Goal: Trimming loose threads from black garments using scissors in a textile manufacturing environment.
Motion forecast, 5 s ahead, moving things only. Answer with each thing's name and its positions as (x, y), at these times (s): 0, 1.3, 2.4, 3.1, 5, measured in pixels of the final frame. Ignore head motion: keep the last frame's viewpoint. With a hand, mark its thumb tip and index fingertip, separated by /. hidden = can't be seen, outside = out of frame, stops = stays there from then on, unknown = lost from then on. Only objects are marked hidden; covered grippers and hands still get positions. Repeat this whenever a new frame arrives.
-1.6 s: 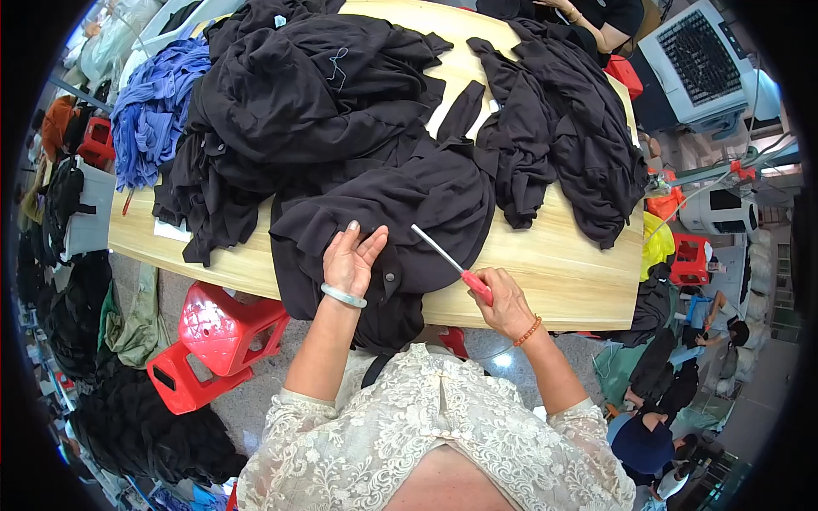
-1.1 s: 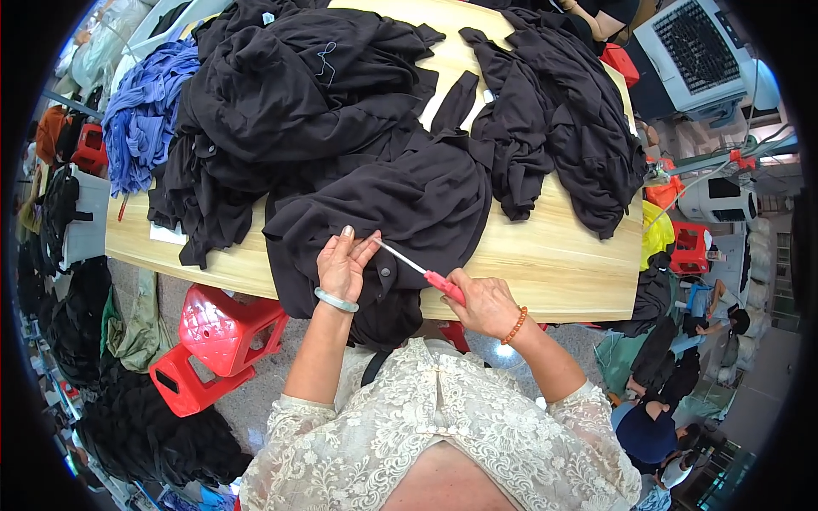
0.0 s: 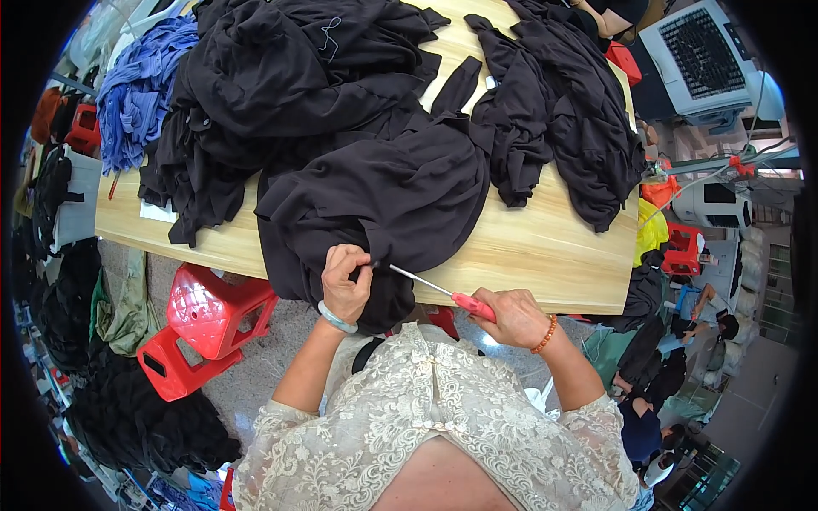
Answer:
red air blow gun with metal nozzle: (459, 299) outside (464, 184) (437, 200) (420, 184)
black buttoned shirt: (377, 194) (282, 37) (315, 50) stops
black buttoned shirt: hidden (306, 204) (361, 197) (360, 211) (353, 209)
left hand: (367, 266)/(367, 259) (143, 80)/(139, 79) (381, 258)/(364, 236) (291, 271)/(282, 260) (371, 240)/(378, 227)
right hand: (473, 319)/(478, 304) (408, 2)/outside (452, 214)/(456, 204) (438, 230)/(444, 219) (403, 222)/(406, 226)

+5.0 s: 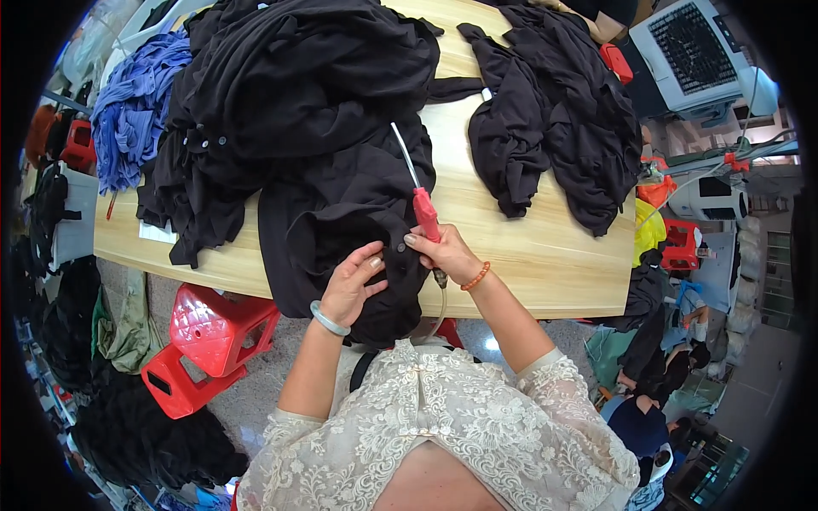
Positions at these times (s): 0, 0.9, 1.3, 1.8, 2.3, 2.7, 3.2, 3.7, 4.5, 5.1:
red air blow gun with metal nozzle: (422, 201) (486, 241) (469, 293) (462, 290) (427, 227) (435, 237) (398, 214) (513, 126) (471, 229) (434, 263)
black buttoned shirt: (358, 230) (362, 234) (367, 231) (360, 227) (200, 80) (296, 92) (309, 100) stops
black buttoned shirt: hidden hidden hidden hidden (361, 259) (361, 259) (361, 259) (406, 234) (405, 212) (410, 210)
right hand: (406, 239)/(409, 243) (487, 257)/(498, 229) (487, 305)/(488, 294) (483, 306)/(486, 296) (448, 243)/(451, 232) (438, 252)/(450, 249) (408, 245)/(412, 233) (502, 161)/(502, 154) (481, 252)/(486, 242) (431, 290)/(435, 288)

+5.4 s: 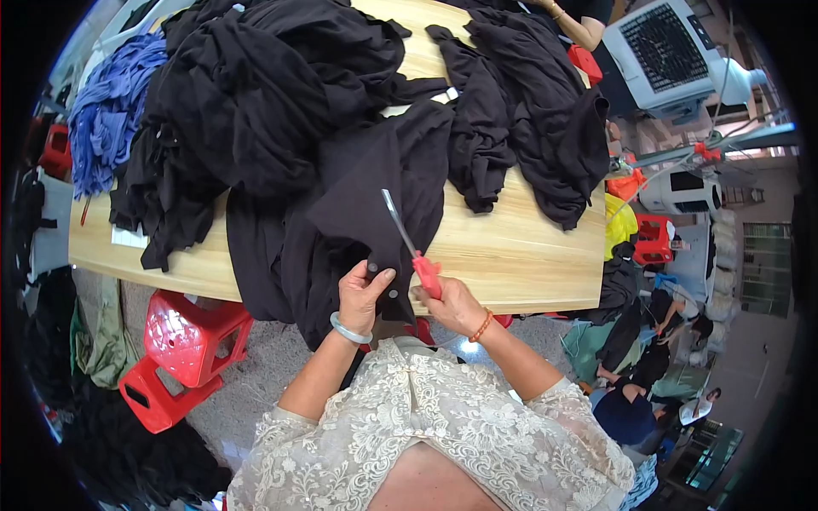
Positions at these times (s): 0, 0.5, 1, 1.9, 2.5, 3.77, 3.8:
red air blow gun with metal nozzle: (421, 264) (450, 296) (456, 300) (444, 295) (441, 298) (446, 298) (447, 301)
left hand: (391, 270)/(390, 264) (379, 259)/(372, 272) (382, 266)/(381, 264) (334, 253)/(331, 258) (349, 264)/(345, 267) (361, 251)/(378, 245) (355, 247)/(374, 239)
right hand: (418, 295)/(422, 292) (464, 303)/(462, 290) (467, 319)/(470, 307) (461, 309)/(455, 295) (458, 311)/(451, 297) (460, 320)/(467, 306) (461, 321)/(468, 307)

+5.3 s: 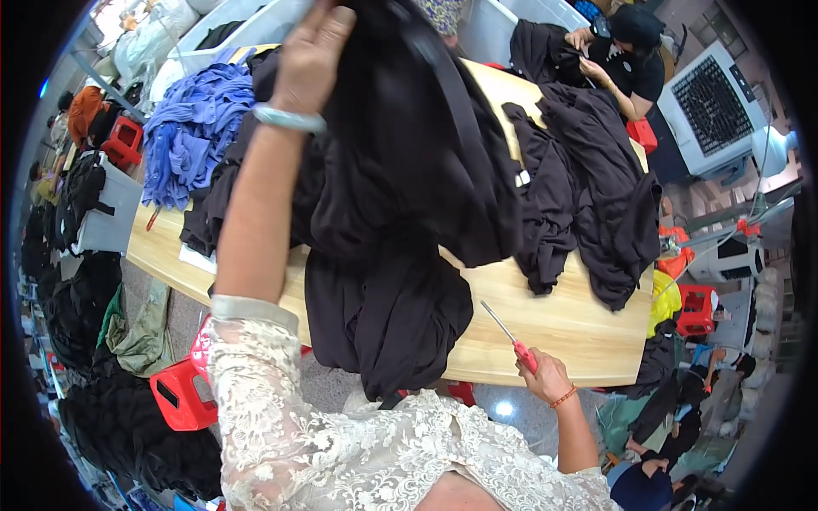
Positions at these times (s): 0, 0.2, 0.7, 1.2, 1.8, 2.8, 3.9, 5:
red air blow gun with metal nozzle: (520, 349) (510, 354) (462, 310) (418, 264) (521, 241) (567, 281) (475, 355) (483, 352)
black buttoned shirt: (415, 128) (378, 156) (362, 158) stops
black buttoned shirt: (390, 313) (390, 313) (390, 313) (392, 314) (425, 309) (458, 294) (418, 296) (415, 296)
left hand: (359, 33)/(351, 16) (338, 86)/(325, 68) (329, 235)/(324, 216) (383, 360)/(372, 328) (390, 343)/(388, 321) (464, 324)/(446, 305) (373, 320)/(383, 319) (419, 331)/(418, 329)
right hand: (518, 366)/(525, 360) (510, 369)/(517, 365) (451, 330)/(466, 329) (428, 297)/(436, 284) (507, 269)/(512, 273) (536, 307)/(528, 305) (488, 365)/(486, 352) (488, 366)/(492, 356)

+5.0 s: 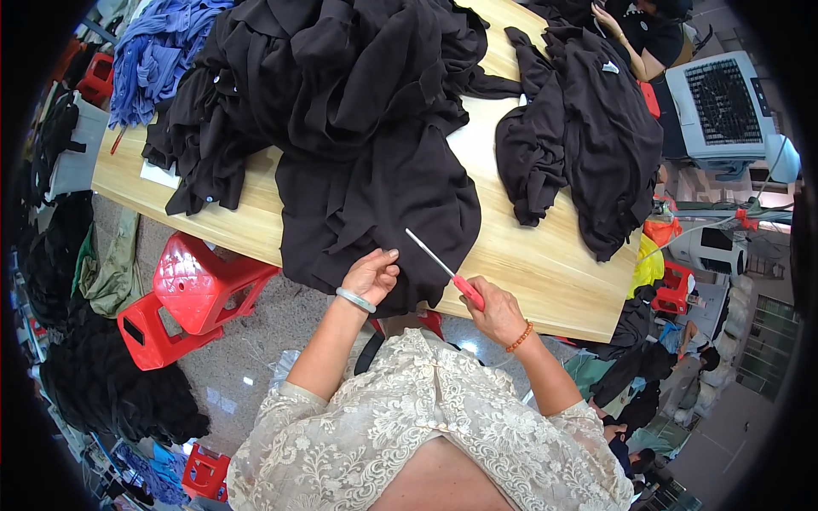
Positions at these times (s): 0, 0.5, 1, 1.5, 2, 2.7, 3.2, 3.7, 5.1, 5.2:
red air blow gun with metal nozzle: (460, 282) (455, 302) (492, 277) (511, 283) (487, 262) (530, 181) (535, 218) (535, 224) (353, 233) (349, 229)
black buttoned shirt: (390, 211) (391, 210) (390, 212) (377, 41) (360, 77) stops
black buttoned shirt: hidden hidden hidden (386, 230) (386, 230) (425, 229) (441, 206) (429, 199) (384, 207) (382, 208)
left hand: (391, 251)/(391, 248) (393, 259)/(394, 261) (418, 268)/(414, 272) outside (332, 86)/(331, 60) (394, 199)/(394, 199) (423, 264)/(415, 220) (282, 233)/(288, 222) (303, 266)/(290, 248) (299, 262)/(293, 252)
right hand: (465, 299)/(470, 288) (464, 324)/(471, 313) (488, 296)/(496, 287) (504, 299)/(509, 294) (471, 276)/(484, 285) (502, 222)/(510, 210) (501, 246)/(523, 232) (515, 256)/(530, 243) (364, 273)/(374, 244) (363, 263)/(369, 238)

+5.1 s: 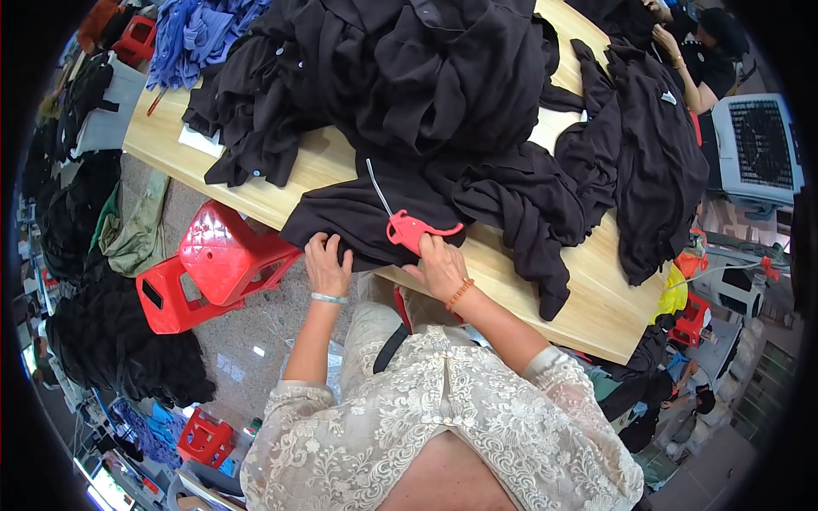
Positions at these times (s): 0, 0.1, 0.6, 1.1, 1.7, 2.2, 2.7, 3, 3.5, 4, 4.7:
red air blow gun with metal nozzle: (404, 226) (399, 220) (414, 197) (423, 210) (480, 255) (472, 263) (543, 253) (546, 260) (409, 262) (461, 199) (484, 224)
black buttoned shirt: (441, 204) (438, 205) (437, 205) (434, 206) (432, 206) (438, 206) (460, 222) (461, 221) (459, 223) (468, 224) (468, 224)
left hand: (346, 252)/(335, 232) (342, 247)/(338, 237) (315, 235)/(312, 235) (363, 232)/(367, 236) (367, 242)/(372, 234) (332, 207)/(341, 203) (444, 303)/(448, 291) (416, 306)/(418, 286) (393, 285)/(390, 277) (401, 298)/(405, 289) (359, 269)/(370, 266)
right hand: (410, 267)/(424, 239) (409, 257)/(418, 232) (417, 229)/(439, 229) (430, 241)/(445, 234) (486, 272)/(495, 256) (477, 277)/(481, 265) (531, 265)/(534, 256) (533, 274)/(540, 272) (422, 290)/(428, 270) (456, 235)/(459, 233) (477, 263)/(476, 256)

